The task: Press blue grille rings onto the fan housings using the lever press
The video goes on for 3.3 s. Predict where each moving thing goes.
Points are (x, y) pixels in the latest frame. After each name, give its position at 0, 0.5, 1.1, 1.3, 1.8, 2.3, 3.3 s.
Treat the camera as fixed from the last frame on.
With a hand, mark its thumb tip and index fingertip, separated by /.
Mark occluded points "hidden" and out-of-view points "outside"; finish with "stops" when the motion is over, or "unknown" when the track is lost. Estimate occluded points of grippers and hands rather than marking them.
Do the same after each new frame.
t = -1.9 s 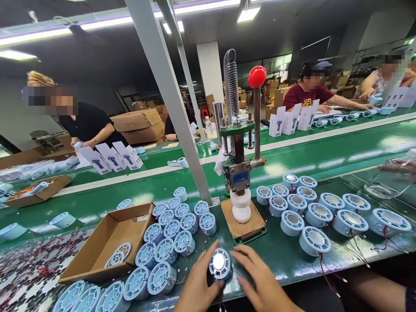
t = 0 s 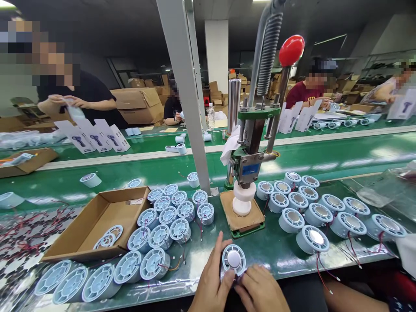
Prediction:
blue fan housing with wires: (233, 260) (230, 269) (236, 263) (239, 260) (252, 255) (252, 256) (230, 253)
blue grille ring: (114, 232) (114, 232) (114, 232) (108, 243) (103, 211) (216, 251) (228, 250)
left hand: (230, 268)/(221, 234) (234, 283)/(214, 234) (137, 235)/(145, 224) (115, 215)/(110, 209) (104, 208)/(103, 211) (217, 254)/(220, 238) (231, 261)/(223, 235)
right hand: (243, 276)/(244, 286) (219, 226)/(231, 247) (233, 274)/(229, 250) (235, 270)/(228, 253) (251, 266)/(241, 243) (251, 270)/(242, 247) (240, 267)/(228, 236)

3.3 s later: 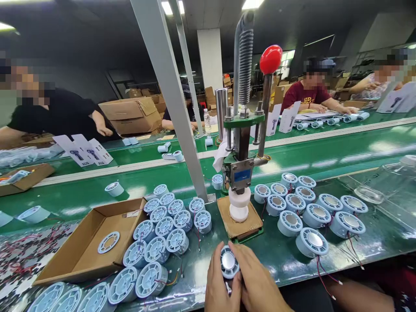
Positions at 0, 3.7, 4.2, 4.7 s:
blue fan housing with wires: (218, 181) (286, 190) (211, 272) (206, 272)
blue fan housing with wires: (114, 188) (114, 188) (153, 191) (178, 193)
blue grille ring: (109, 242) (217, 263) hidden hidden
left hand: (231, 273)/(222, 245) (221, 284)/(219, 254) unknown
right hand: (240, 279)/(227, 246) (283, 195)/(274, 180) (215, 283)/(197, 272) (212, 286)/(192, 272)

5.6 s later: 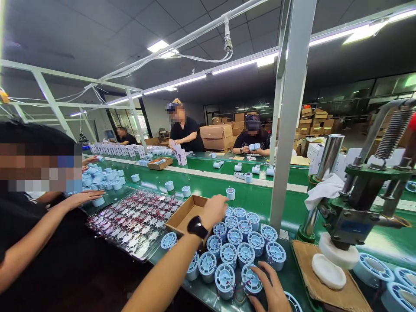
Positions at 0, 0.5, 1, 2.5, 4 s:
blue fan housing with wires: (252, 279) (249, 268) stops
blue fan housing with wires: (231, 193) (234, 190) (254, 186) (316, 301) (330, 245)
blue grille ring: (292, 303) hidden hidden outside (315, 241)
left hand: (232, 208)/(230, 203) (236, 189)/(233, 184) (251, 190)/(253, 184) outside/(294, 275) (332, 255)/(319, 234)

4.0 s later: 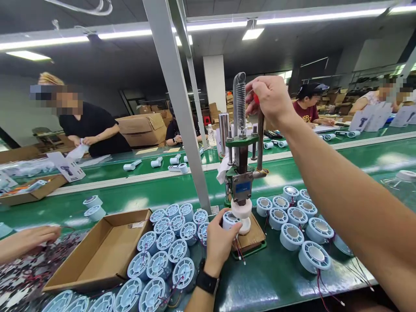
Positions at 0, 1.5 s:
blue fan housing with wires: (231, 223) (240, 224)
blue grille ring: (231, 218) (240, 218)
left hand: (239, 224)/(232, 210) (241, 257)/(232, 229)
right hand: (268, 76)/(255, 84) (265, 128)/(264, 105)

